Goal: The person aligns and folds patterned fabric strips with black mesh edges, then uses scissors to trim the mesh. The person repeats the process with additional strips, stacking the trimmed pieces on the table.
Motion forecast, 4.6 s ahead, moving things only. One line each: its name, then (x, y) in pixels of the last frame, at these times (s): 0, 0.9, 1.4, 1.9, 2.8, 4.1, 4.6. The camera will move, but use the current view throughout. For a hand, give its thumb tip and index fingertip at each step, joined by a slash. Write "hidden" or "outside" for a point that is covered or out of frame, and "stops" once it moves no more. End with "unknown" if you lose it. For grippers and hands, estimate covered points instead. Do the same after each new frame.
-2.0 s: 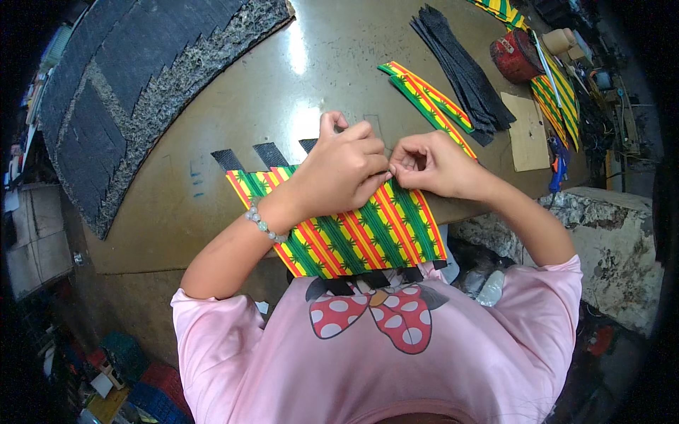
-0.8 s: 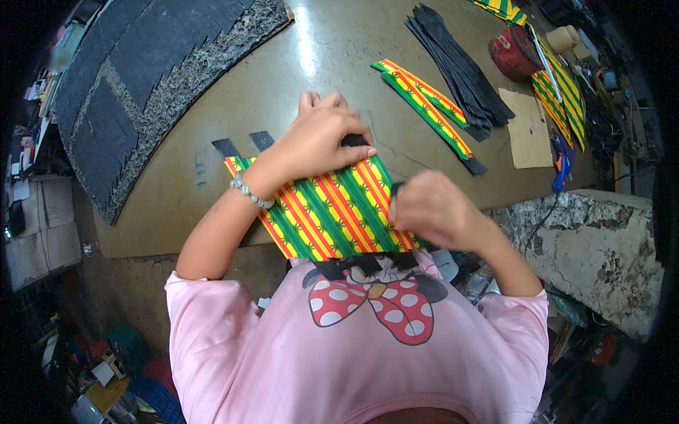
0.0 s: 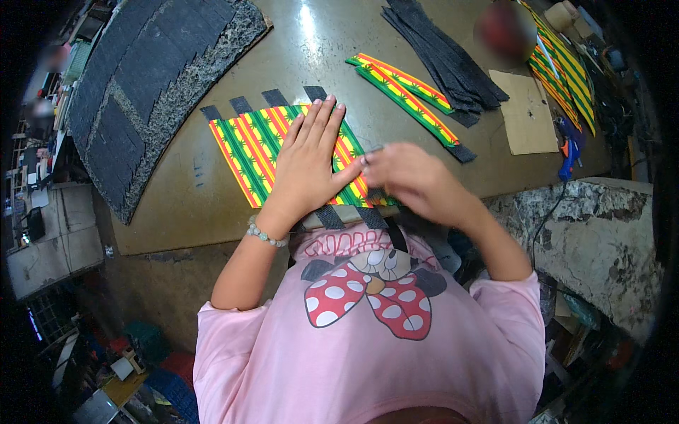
panel of joined patterned strips with black mesh backing: (286, 157) (314, 151) stops
patterned strip with black mesh backing: (384, 193) (440, 224) (400, 139) (450, 185) (456, 181) stops
left hand: (362, 160)/(337, 105) (387, 185)/(388, 139) (327, 113)/(324, 94) (372, 203)/(394, 193) (400, 203)/(423, 183) (399, 208)/(426, 182) (421, 200)/(430, 181)
right hand: (389, 185)/(374, 178) (432, 211)/(428, 198) (430, 194)/(412, 179) (504, 197)/(503, 165) (484, 179)/(489, 177) (428, 217)/(429, 191) (462, 203)/(474, 179)

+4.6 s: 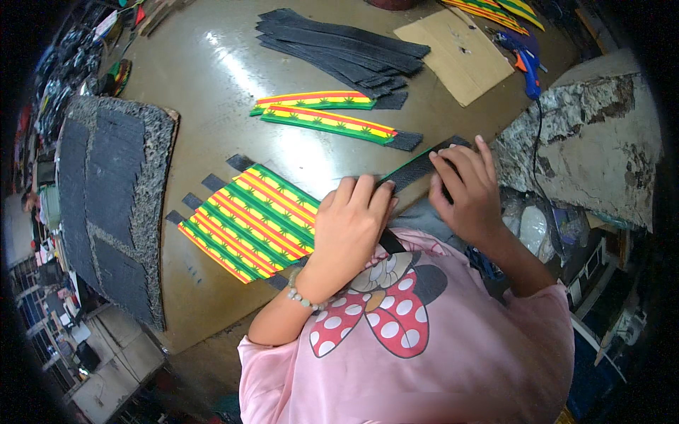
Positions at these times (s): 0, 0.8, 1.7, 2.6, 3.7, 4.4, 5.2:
patterned strip with black mesh backing: (412, 170) (368, 190) (353, 194) (353, 194) (353, 194) (353, 194) (363, 202)
patterned strip with black mesh backing: (333, 123) (333, 123) (384, 140) (402, 145) (402, 145) (402, 145) (364, 195)
patterned strip with black mesh backing: (318, 100) (318, 100) (318, 139) (325, 146) (347, 142) (388, 117) (362, 188)
left hand: (388, 206)/(387, 184) (324, 192)/(324, 185) (325, 158)/(321, 147) (285, 166)/(284, 150) (303, 147)/(298, 142) (357, 133)/(354, 117) (325, 199)/(328, 179)
right hand: (436, 184)/(435, 155) (428, 168)/(439, 146) (344, 181)/(350, 145) (370, 153)/(359, 134) (372, 158)/(369, 132) (455, 126)/(442, 106) (397, 210)/(395, 176)

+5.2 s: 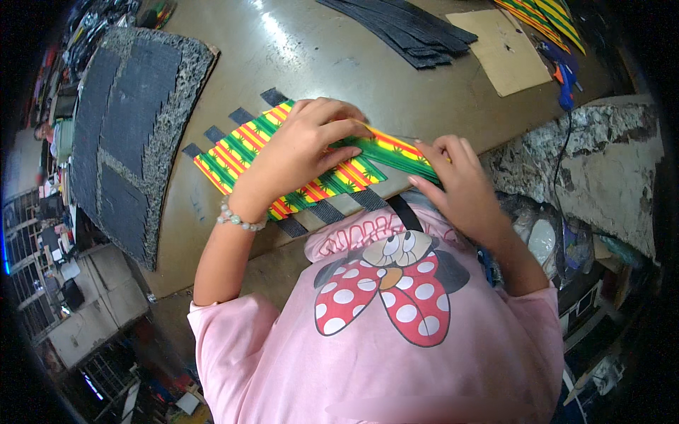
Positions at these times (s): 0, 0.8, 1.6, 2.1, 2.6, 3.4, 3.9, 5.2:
panel of joined patterned strips with black mesh backing: (278, 164) (281, 172) (275, 173) (273, 160) (271, 163) (278, 157) (259, 155) (270, 157)
patterned strip with black mesh backing: (393, 160) (349, 70) stops
patterned strip with black mesh backing: (395, 154) (357, 64) stops
patterned strip with black mesh backing: (395, 145) (362, 52) stops
left hand: (355, 150)/(362, 130) (287, 123)/(301, 96) (271, 233)/(265, 204) (356, 220)/(343, 189) (260, 221)/(260, 210) (260, 216)/(257, 201) (321, 190)/(315, 166) (254, 187)/(258, 184)
right hand: (422, 179)/(426, 145) (354, 163)/(357, 138) (354, 207)/(343, 186) (386, 200)/(370, 175) (379, 200)/(363, 169) (383, 169)/(366, 125) (317, 181)/(293, 131) (354, 152)/(326, 110)

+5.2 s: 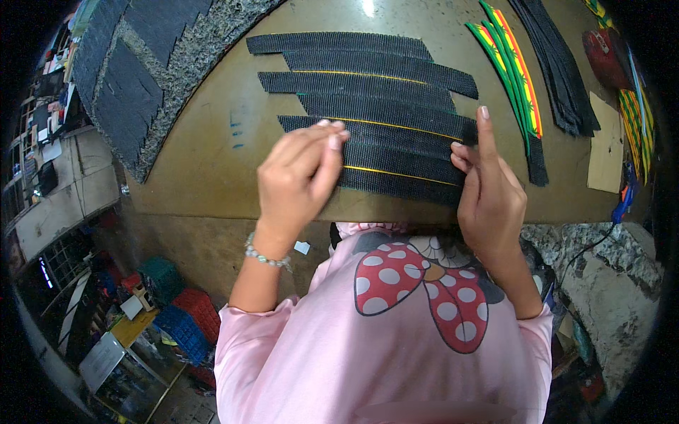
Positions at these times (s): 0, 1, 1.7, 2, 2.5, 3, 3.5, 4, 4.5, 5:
panel of joined patterned strips with black mesh backing: (377, 114) (404, 131) (390, 133) (402, 126) stops
left hand: (335, 138)/(340, 135) (346, 153)/(349, 134) (324, 141)/(331, 121) (334, 135)/(341, 110) (334, 134)/(335, 111) (353, 132)/(361, 114) (326, 114)/(331, 85) (337, 89)/(344, 59) (324, 79)/(326, 57) (338, 67)/(342, 49)
right hand: (469, 163)/(477, 108) (487, 168)/(491, 130) (458, 159)/(464, 134) (347, 147)/(351, 112) (467, 144)/(470, 116) (453, 151)/(455, 124) (329, 108)/(339, 73) (467, 115)/(470, 101) (448, 116)/(463, 107) (391, 78)/(405, 61)

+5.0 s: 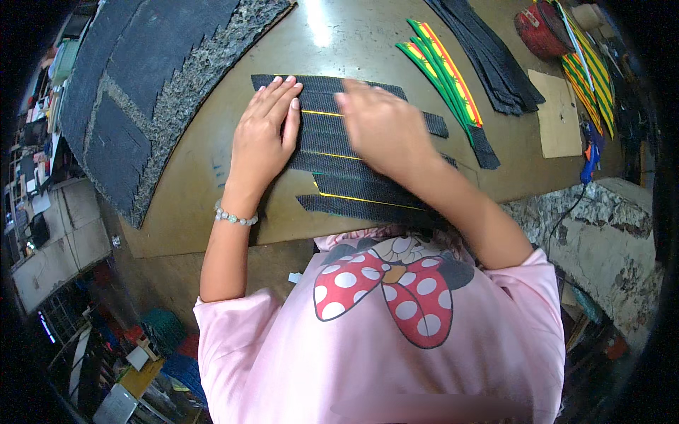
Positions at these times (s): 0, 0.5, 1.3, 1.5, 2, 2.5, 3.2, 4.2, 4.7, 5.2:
panel of joined patterned strips with black mesh backing: (345, 146) (345, 146) (321, 77) (343, 133) (331, 162) (340, 186) (358, 200) (331, 144) (333, 162) (321, 154)
patterned strip with black mesh backing: hidden hidden hidden hidden (400, 141) (417, 171) (423, 191) (544, 316) (460, 73) (461, 81)
left hand: (295, 106)/(297, 89) (340, 104)/(342, 89) (178, 100)/(184, 77) (214, 181)/(230, 165) (329, 114)/(307, 83) (362, 133)/(352, 126) (384, 155)/(376, 153) (335, 84)/(320, 77) (337, 104)/(335, 85) (392, 183)/(406, 161)
right hand: (338, 107)/(349, 90) (381, 107)/(387, 97) (424, 93)/(415, 60) (364, 225)/(348, 201) (339, 105)/(344, 86) (374, 127)/(396, 127) (399, 153)/(414, 148) (577, 299)/(575, 281) (497, 114)/(501, 112) (433, 193)/(435, 173)

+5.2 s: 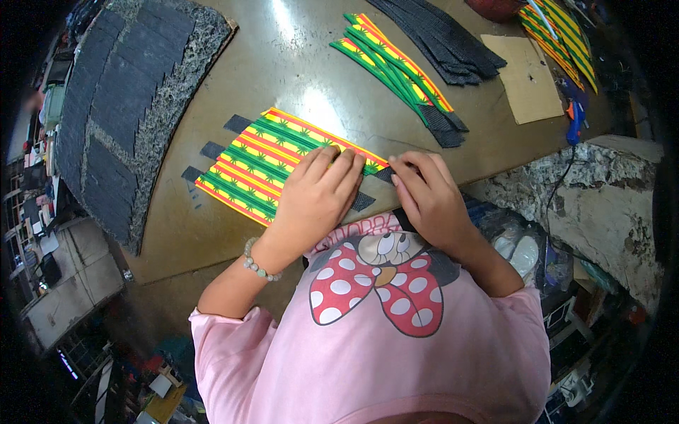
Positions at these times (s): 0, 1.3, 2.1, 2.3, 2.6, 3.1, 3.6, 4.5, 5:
panel of joined patterned strips with black mesh backing: (276, 164) (280, 167) (268, 172) (267, 172) (266, 172) (271, 171) (292, 185) (321, 193) (334, 197)
left hand: (352, 181)/(360, 157) (362, 193)/(373, 160) (343, 193)/(344, 187) (340, 198)/(341, 189) (338, 199)/(338, 192) (346, 198)/(351, 189) (297, 141)/(281, 120) (324, 161)/(306, 139) (341, 166)/(329, 159)
right hand: (398, 185)/(395, 163) (395, 186)/(397, 168) (379, 202)/(378, 187) (377, 202)/(375, 184) (377, 198)/(374, 180) (373, 201)/(374, 187) (390, 203)/(399, 183) (347, 147)/(340, 135) (361, 159)/(359, 146)

